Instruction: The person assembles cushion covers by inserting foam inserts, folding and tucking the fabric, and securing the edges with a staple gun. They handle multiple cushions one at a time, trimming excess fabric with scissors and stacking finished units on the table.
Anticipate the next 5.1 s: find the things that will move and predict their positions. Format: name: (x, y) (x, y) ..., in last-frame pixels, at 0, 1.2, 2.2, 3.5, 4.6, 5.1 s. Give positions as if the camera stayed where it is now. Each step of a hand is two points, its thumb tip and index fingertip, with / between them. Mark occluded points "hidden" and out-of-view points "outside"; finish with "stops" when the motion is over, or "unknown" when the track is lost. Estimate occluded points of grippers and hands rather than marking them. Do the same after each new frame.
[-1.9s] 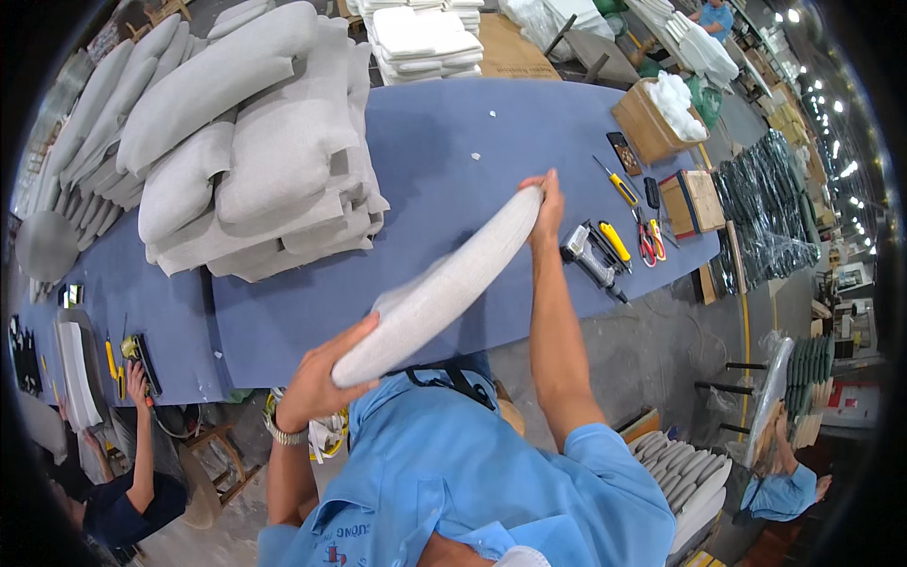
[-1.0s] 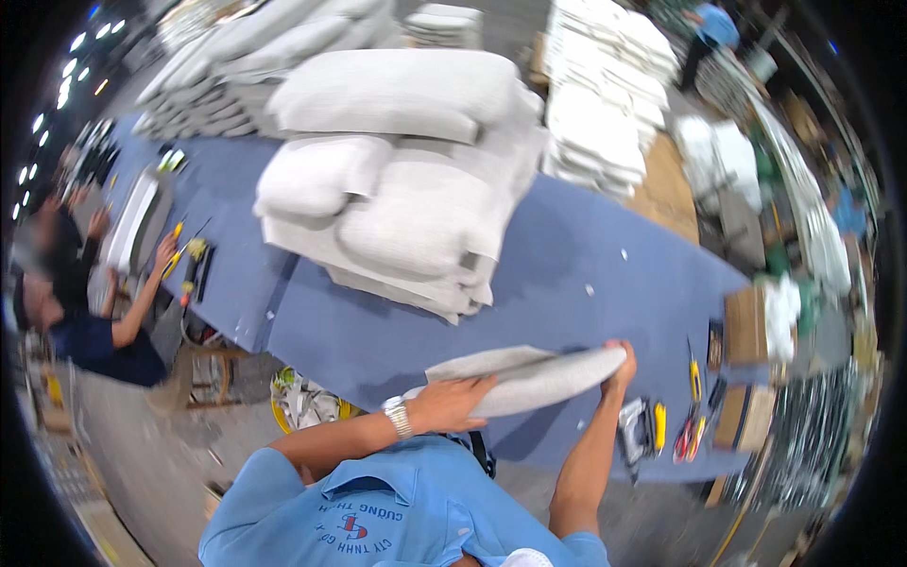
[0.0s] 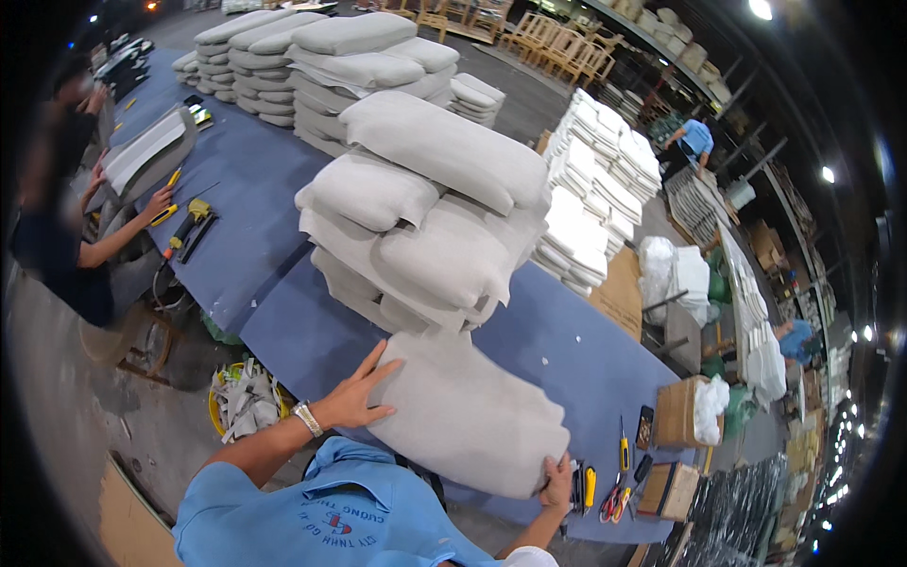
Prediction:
light grey fabric-covered cushion: (468, 414) (443, 434) (443, 434) (438, 194) (411, 238) (408, 218)
light grey fabric-covered cushion: (446, 149) (440, 159) (462, 173) hidden (482, 131) (465, 138)
left hand: (394, 412)/(398, 360) (311, 183)/(306, 203) (276, 177)/(286, 180) (336, 109)/(339, 93) (410, 88)/(412, 85) (335, 139)/(340, 125)
right hand: (546, 459)/(554, 443) (519, 197)/(535, 205) (576, 377)/(575, 373) (571, 272)/(603, 257) (586, 197)/(603, 194) (538, 263)/(535, 261)

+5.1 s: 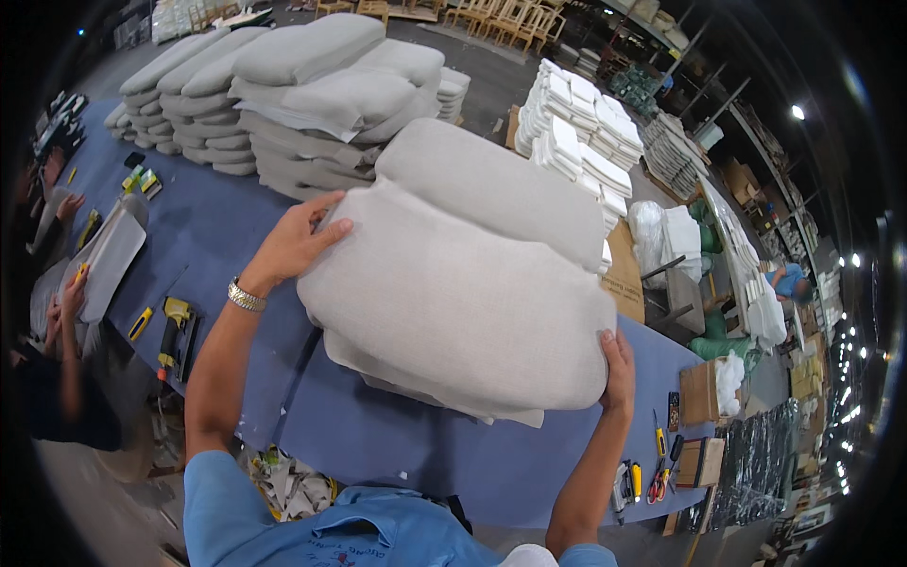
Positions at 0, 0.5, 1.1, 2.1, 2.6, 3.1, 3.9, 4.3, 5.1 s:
light grey fabric-covered cushion: (456, 305) (465, 286) (468, 280) (449, 356) (558, 427) (558, 456) (509, 264) (464, 300) (483, 233)
left hand: (346, 225)/(342, 195) (354, 203)/(353, 197) (332, 213)/(328, 200) (299, 123)/(365, 128) (655, 247)/(668, 297) (668, 252)/(663, 273) (385, 152)/(355, 124) (350, 209)/(351, 206) (372, 144)/(367, 158)
right hand: (606, 336)/(594, 325) (602, 324)/(592, 315) (586, 327)/(568, 326) (551, 449)/(569, 431) (547, 518)/(559, 498) (531, 549)/(580, 536) (643, 333)/(650, 311) (598, 345)/(603, 323) (609, 275)/(611, 272)

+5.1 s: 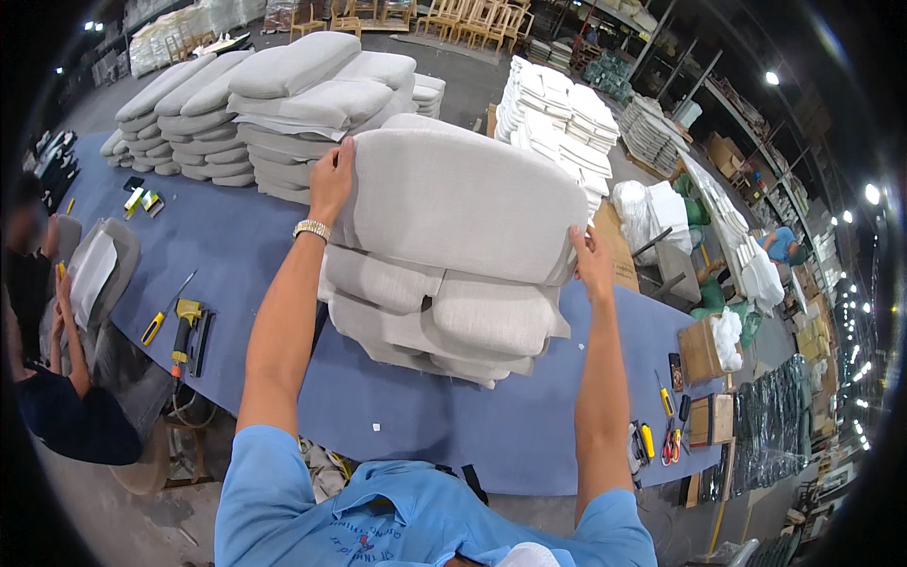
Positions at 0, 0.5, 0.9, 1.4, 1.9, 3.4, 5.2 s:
light grey fabric-covered cushion: (456, 203) (457, 204) (465, 217) (479, 238) (462, 246) (438, 306) (485, 250)
left hand: (352, 137)/(350, 152) (348, 146)/(347, 160) (331, 143)/(333, 153) (514, 254)/(469, 213) (525, 289)/(492, 230) (302, 266)/(299, 245) unknown
right hand: (575, 226)/(579, 226) (579, 233)/(576, 230) (613, 209)/(597, 200) (622, 229)/(591, 216) (552, 297)/(544, 236) (598, 339)/(595, 315) (582, 345)/(572, 337)

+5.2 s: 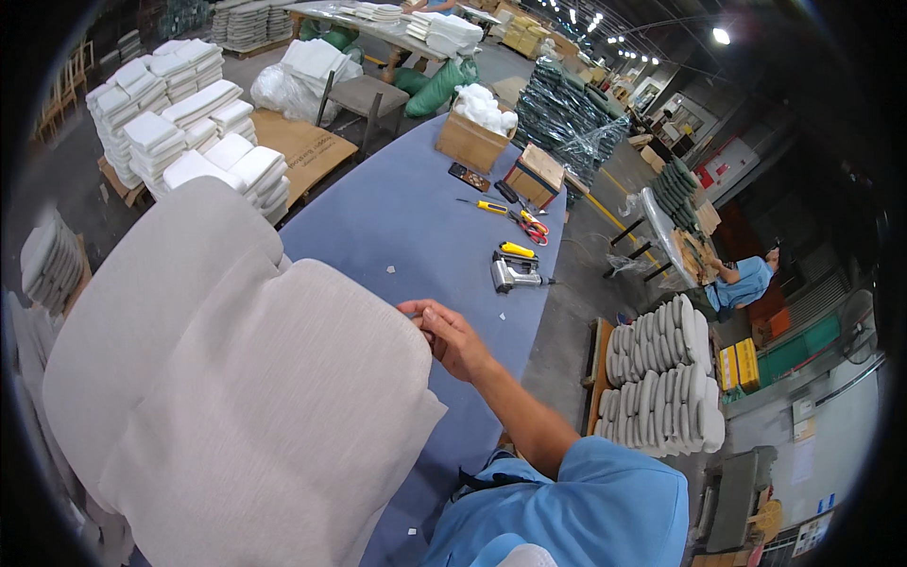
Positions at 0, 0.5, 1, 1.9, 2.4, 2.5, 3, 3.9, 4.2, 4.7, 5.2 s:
light grey fabric-covered cushion: hidden hidden (133, 198) (413, 308) (436, 296) (445, 292) (462, 291) (362, 385) (362, 367) (397, 344) (388, 356)
right hand: (426, 310)/(402, 308) (444, 353)/(426, 356) (601, 316)/(595, 301) (561, 214)/(502, 210) (559, 263)/(523, 230) (559, 266)/(527, 233) (563, 261)/(546, 239) (489, 221)/(477, 217) (446, 205)/(433, 206) (419, 196)/(412, 207) (409, 197)/(403, 207)

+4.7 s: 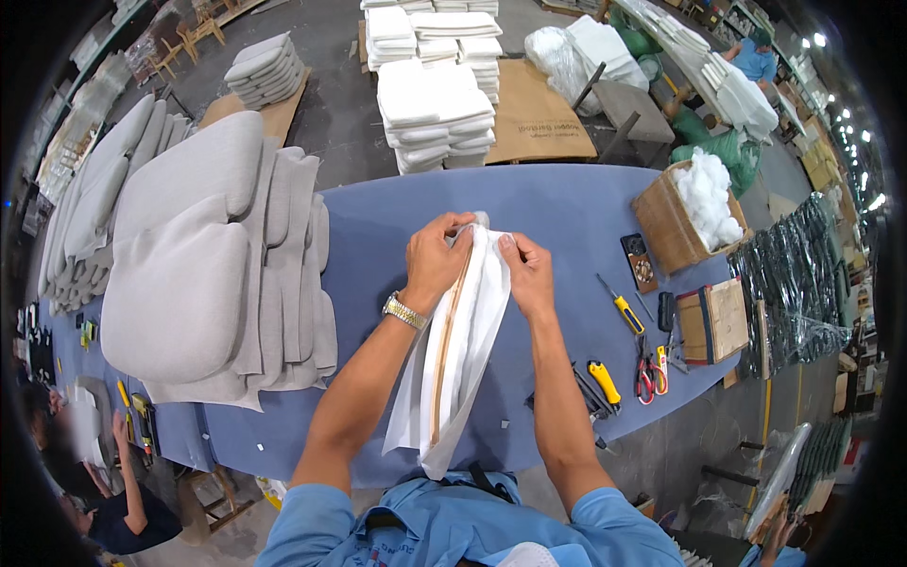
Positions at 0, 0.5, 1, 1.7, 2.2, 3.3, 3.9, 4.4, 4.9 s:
light grey fabric-covered cushion: (451, 347) (463, 341) (474, 358) (465, 337) (475, 320) (480, 307) (481, 295) stops
silver pneumatic staple gun: (587, 400) (587, 400) (587, 400) (587, 400) (587, 400) (587, 400) (560, 396) (580, 410) (573, 293)
left hand: (466, 232)/(468, 217) (483, 227)/(489, 214) (521, 230)/(524, 232) (475, 213)/(482, 219) (476, 225)/(481, 227) (469, 222)/(481, 222) (491, 246)/(492, 219) (498, 253)/(494, 219) (498, 257)/(495, 220)
right hand: (500, 237)/(491, 243) (509, 230)/(499, 235) (535, 247)/(531, 251) (494, 223)/(482, 226) (485, 224)/(487, 238) (478, 272)/(493, 273) (545, 349)/(550, 337) (566, 419)/(576, 369) (546, 278)/(532, 229)

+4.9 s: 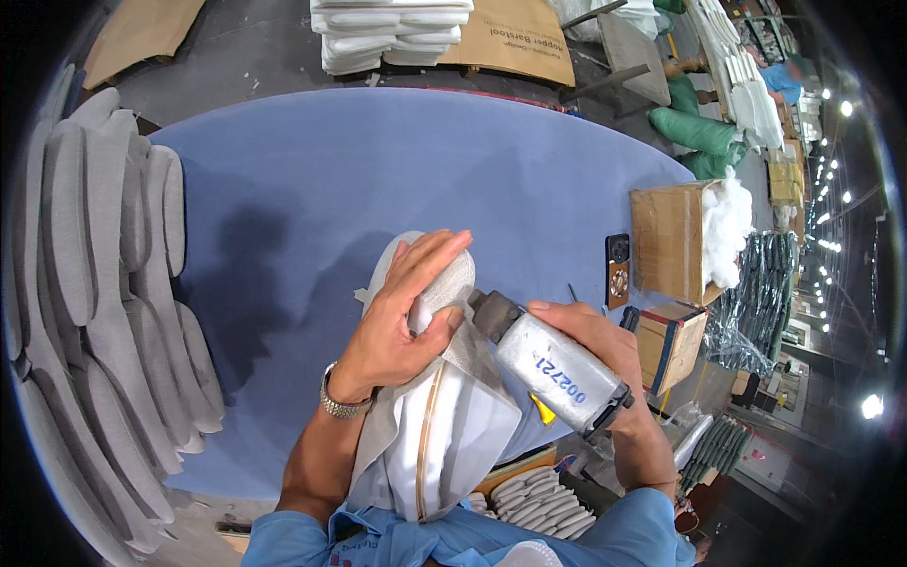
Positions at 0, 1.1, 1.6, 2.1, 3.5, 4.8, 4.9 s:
light grey fabric-covered cushion: (429, 383) (425, 365) (382, 467) outside (322, 453) (333, 442) (334, 438)
silver pneumatic staple gun: (553, 366) (547, 334) (521, 374) (466, 423) stops
left hand: (456, 314)/(461, 237) (471, 206)/(474, 256) (438, 220)/(432, 302) outside (276, 479)/(252, 448) (272, 428)/(270, 426) (273, 424)/(270, 420)
right hand: (535, 390)/(534, 303) (511, 354)/(493, 263) (501, 395)/(523, 343) (600, 530)/(582, 490) (327, 409)/(328, 355) (300, 410)/(318, 374) (300, 402)/(318, 370)

